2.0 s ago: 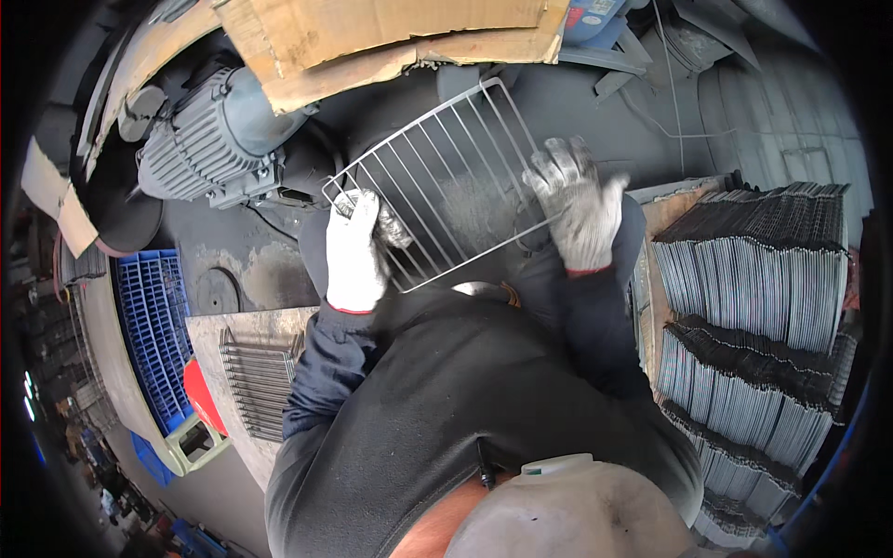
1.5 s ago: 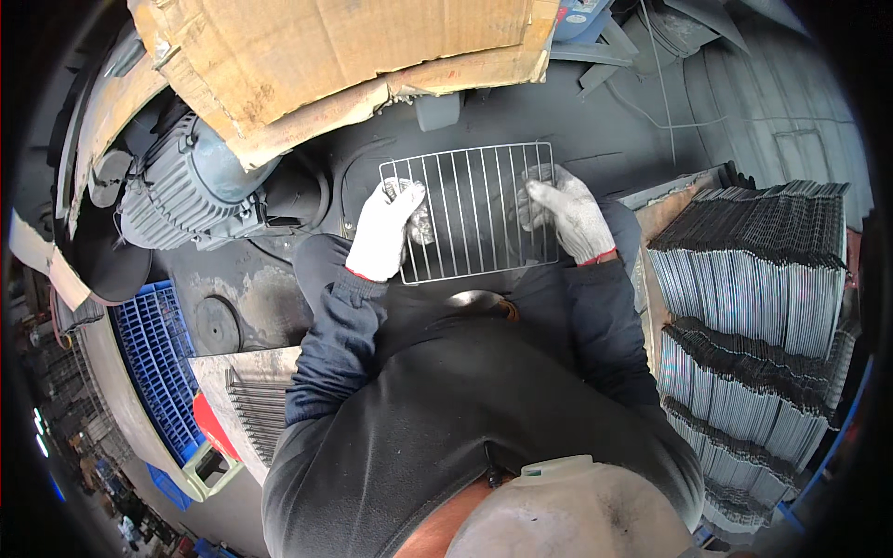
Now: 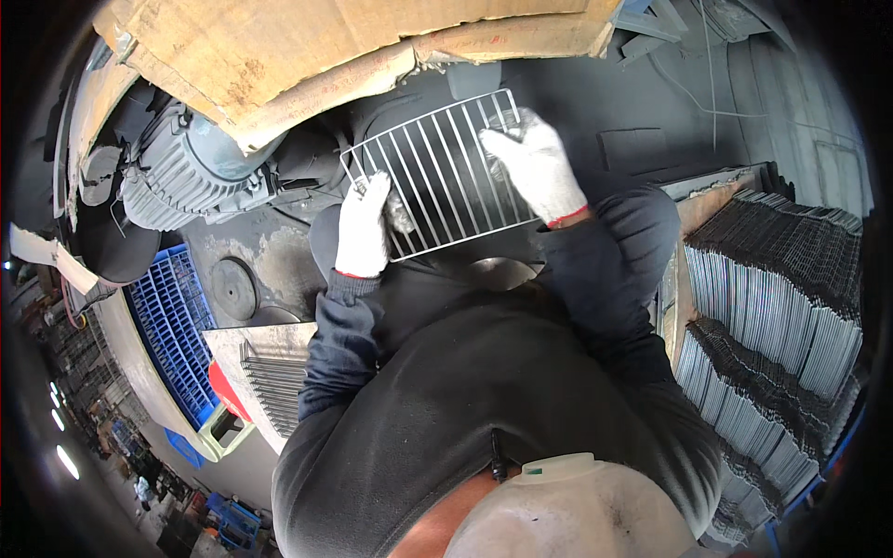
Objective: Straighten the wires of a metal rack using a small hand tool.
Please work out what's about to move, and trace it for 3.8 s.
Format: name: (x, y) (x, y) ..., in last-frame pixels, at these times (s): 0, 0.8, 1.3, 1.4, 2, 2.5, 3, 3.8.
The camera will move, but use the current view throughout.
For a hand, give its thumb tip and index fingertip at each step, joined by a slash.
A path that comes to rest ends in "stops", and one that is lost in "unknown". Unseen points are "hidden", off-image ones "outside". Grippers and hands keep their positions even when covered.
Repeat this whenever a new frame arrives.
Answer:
metal wire rack: (442, 174) (469, 163) (444, 171) (473, 162) (368, 236) (424, 271) (440, 283) (436, 274)
left hand: (383, 174)/(394, 199) (413, 158)/(419, 174) (387, 164)/(392, 177) (413, 153)/(421, 158) (305, 250)/(315, 248) (367, 286)/(370, 304) (380, 302)/(378, 311) (385, 288)/(385, 297)
right hand: (484, 134)/(486, 126) (530, 130)/(527, 113) (494, 125)/(490, 116) (535, 124)/(532, 113) (413, 191)/(410, 191) (490, 217)/(483, 212) (513, 228)/(504, 221) (503, 214)/(489, 206)

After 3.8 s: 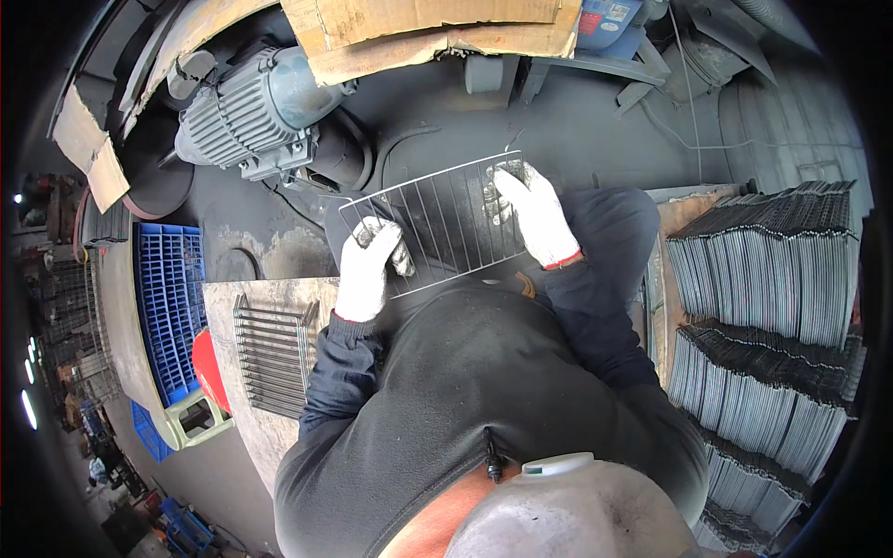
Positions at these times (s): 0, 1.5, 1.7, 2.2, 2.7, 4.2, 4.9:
metal wire rack: (440, 222) (448, 216) (449, 214) (450, 212) (455, 216) (442, 199) (446, 198)
left hand: (394, 228)/(392, 237) (407, 215)/(403, 229) (408, 212)/(405, 225) (408, 214)/(406, 226) (413, 220)/(418, 224) (399, 209)/(400, 222) (402, 204)/(400, 220)

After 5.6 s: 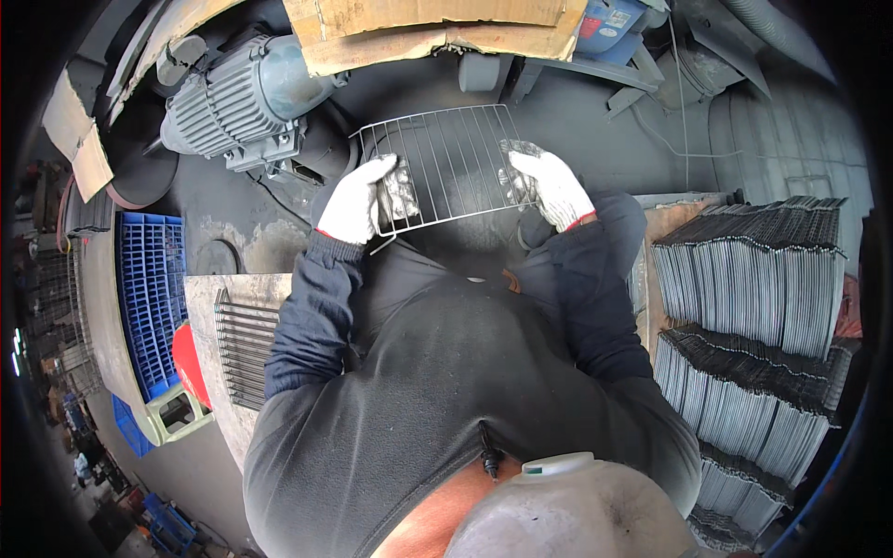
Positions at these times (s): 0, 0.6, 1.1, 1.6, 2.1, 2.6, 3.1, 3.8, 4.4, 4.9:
metal wire rack: (445, 165) (464, 131) (467, 129) (458, 195) (530, 128) (457, 154) (456, 138) (446, 190) (453, 205) (457, 204)
left hand: (389, 158)/(403, 161) (412, 122)/(418, 128) (416, 125)/(418, 131) (428, 207)/(426, 195) (406, 186)/(336, 155) (418, 209)/(418, 172) (411, 202)/(419, 178) (388, 199)/(397, 192) (407, 202)/(412, 199) (414, 196)/(417, 195)
right hand: (512, 153)/(501, 152) (536, 125)/(528, 136) (531, 128)/(528, 131) (485, 156)/(512, 103) (590, 146)/(588, 133) (530, 163)/(513, 153) (512, 172)/(504, 153) (517, 163)/(523, 137) (507, 165)/(505, 158) (508, 163)/(506, 157)

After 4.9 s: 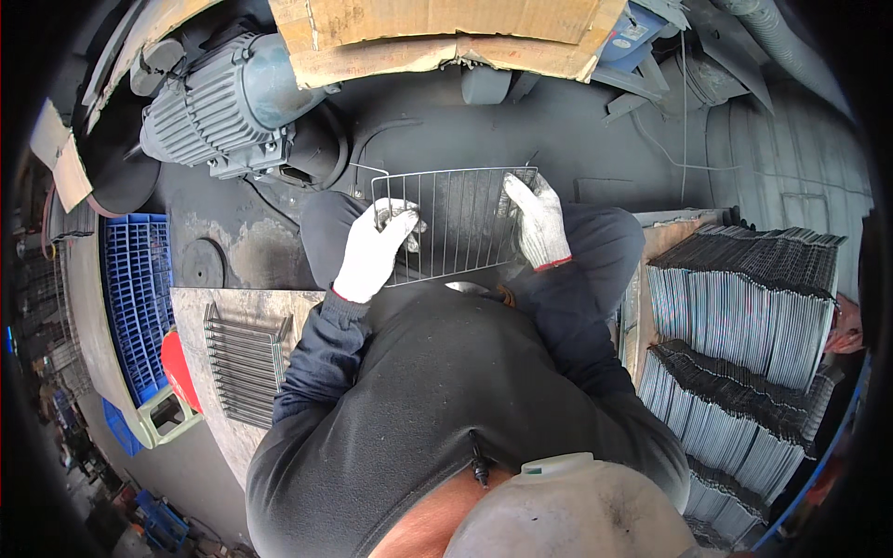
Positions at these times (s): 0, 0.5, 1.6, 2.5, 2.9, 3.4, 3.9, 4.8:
metal wire rack: (455, 223) (453, 212) (516, 165) hidden hidden (841, 279) (835, 270) hidden
left hand: (410, 216)/(413, 213) (411, 205)/(414, 203) (476, 145)/(473, 150) (445, 212)/(455, 209) (437, 225)/(445, 224) (444, 230)/(451, 232) (441, 231)/(445, 234) (441, 234)/(444, 239)
right hand: (509, 180)/(508, 173) (511, 174)/(510, 172) (565, 136)/(564, 131) unknown

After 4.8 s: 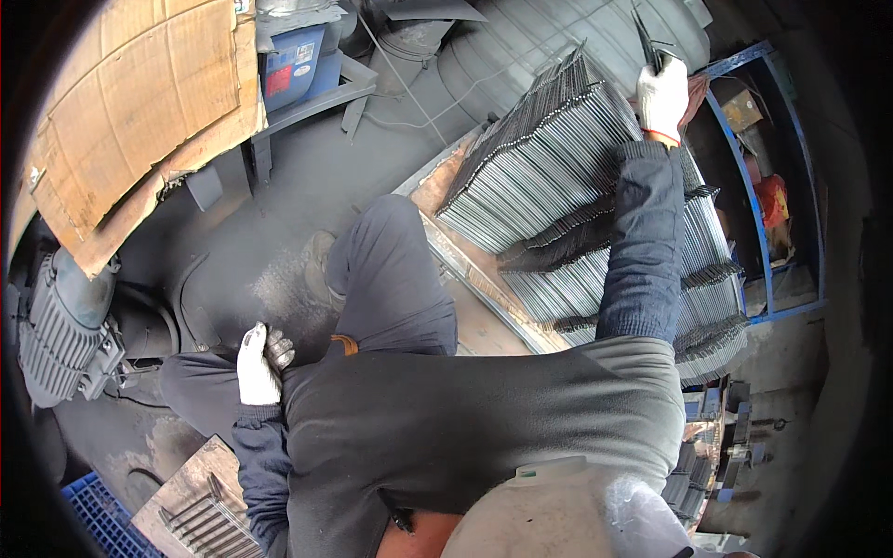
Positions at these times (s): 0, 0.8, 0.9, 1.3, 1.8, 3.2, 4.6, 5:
metal wire rack: (647, 49) (609, 84) (611, 81) (603, 90) hidden hidden hidden hidden
metal wire rack: (211, 529) (211, 529) (211, 529) (211, 529) (211, 529) (230, 541) (265, 275) (275, 230)
left hand: (258, 326)/(266, 329) (261, 327)/(268, 329) (259, 327)/(267, 330) (260, 326)/(268, 329) (260, 327)/(265, 338) outside (224, 293)/(227, 295) (234, 237)/(234, 245)
right hand: (650, 63)/(658, 55) (612, 87)/(616, 76) (609, 84)/(615, 75) (594, 95)/(606, 85) (590, 80)/(614, 82) (295, 323)/(287, 301) (287, 215)/(289, 216) (301, 187)/(304, 185)

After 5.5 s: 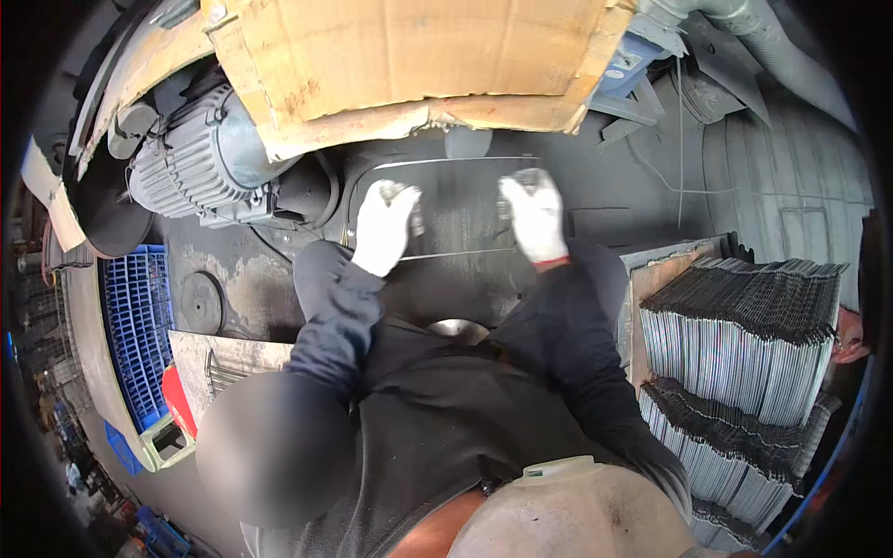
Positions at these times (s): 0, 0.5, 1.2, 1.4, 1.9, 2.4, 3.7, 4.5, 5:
metal wire rack: (458, 206) (453, 207) (505, 206) (430, 213) (443, 212) (502, 214) (433, 276) (424, 318) (420, 249)
left hand: (413, 190)/(406, 196) (413, 193)/(409, 200) (463, 189)/(453, 195) (386, 204)/(379, 214) (394, 199)/(388, 207) (454, 193)/(448, 197) (370, 298)/(360, 293) (364, 340)/(350, 327) (408, 304)/(427, 268)
right hand: (504, 181)/(512, 182) (502, 182)/(509, 177) (550, 182)/(558, 179) (471, 183)/(482, 179) (481, 179)/(489, 177) (550, 212)/(550, 208) (493, 265)/(499, 248) (492, 301)/(501, 285) (486, 290)/(483, 278)

